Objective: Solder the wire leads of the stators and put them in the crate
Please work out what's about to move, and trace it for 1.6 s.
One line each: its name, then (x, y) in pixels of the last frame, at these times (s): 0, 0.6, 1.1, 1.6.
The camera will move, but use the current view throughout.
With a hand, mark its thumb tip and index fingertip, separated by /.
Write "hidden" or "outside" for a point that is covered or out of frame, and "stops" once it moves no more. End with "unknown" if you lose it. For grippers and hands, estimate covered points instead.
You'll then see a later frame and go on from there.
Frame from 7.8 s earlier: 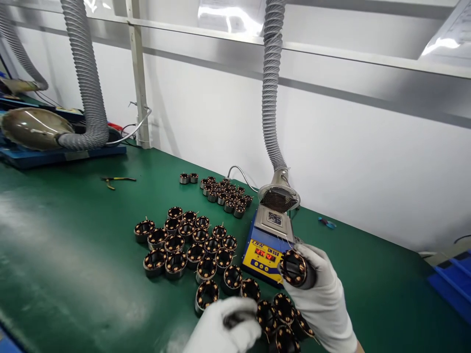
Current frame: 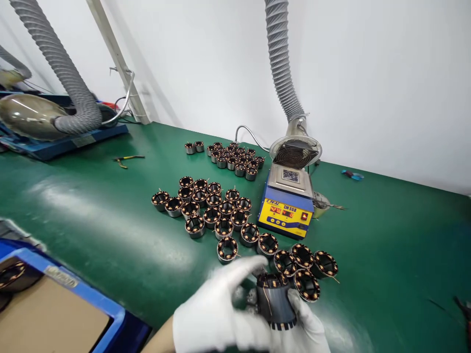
black stator with copper windings: (276, 300) (265, 299) (277, 305) (265, 308)
left hand: (264, 309)/(263, 260) (269, 271)/(271, 262) (276, 319)/(273, 275) (255, 274)/(257, 265)
right hand: (289, 293)/(266, 288) (277, 297)/(266, 283) (289, 284)/(260, 291) unknown

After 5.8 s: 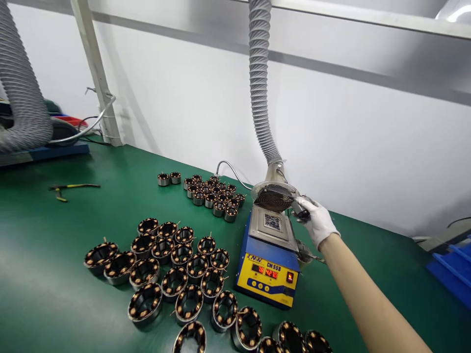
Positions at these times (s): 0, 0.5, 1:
black stator with copper windings: (300, 210) (309, 254) (320, 330)
right hand: (297, 198)/(300, 197) (293, 254)/(305, 230) (309, 321)/(318, 294)

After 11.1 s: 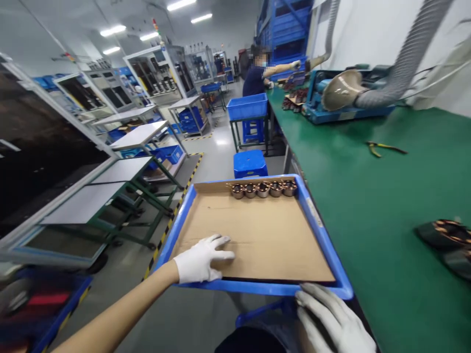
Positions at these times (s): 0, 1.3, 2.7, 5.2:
brown cardboard liner sheet: (247, 235) (238, 232) (239, 232) (306, 212)
left hand: (214, 275)/(233, 256) (224, 274)/(233, 266) (251, 261)/(266, 227) (451, 249)/(450, 218)
right hand: (293, 304)/(287, 287) (299, 277)/(288, 278) (289, 265)/(289, 262) unknown

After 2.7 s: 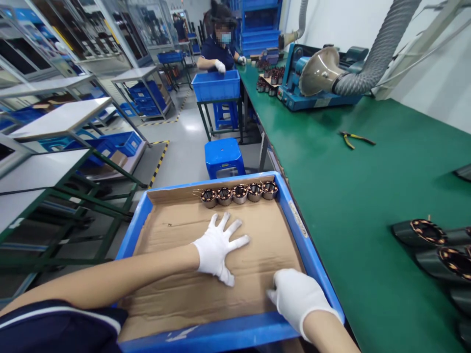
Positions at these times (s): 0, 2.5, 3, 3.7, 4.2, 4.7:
brown cardboard liner sheet: (213, 260) (296, 230) hidden hidden hidden hidden
left hand: (231, 285)/(247, 237) (441, 259)/(435, 223) unknown

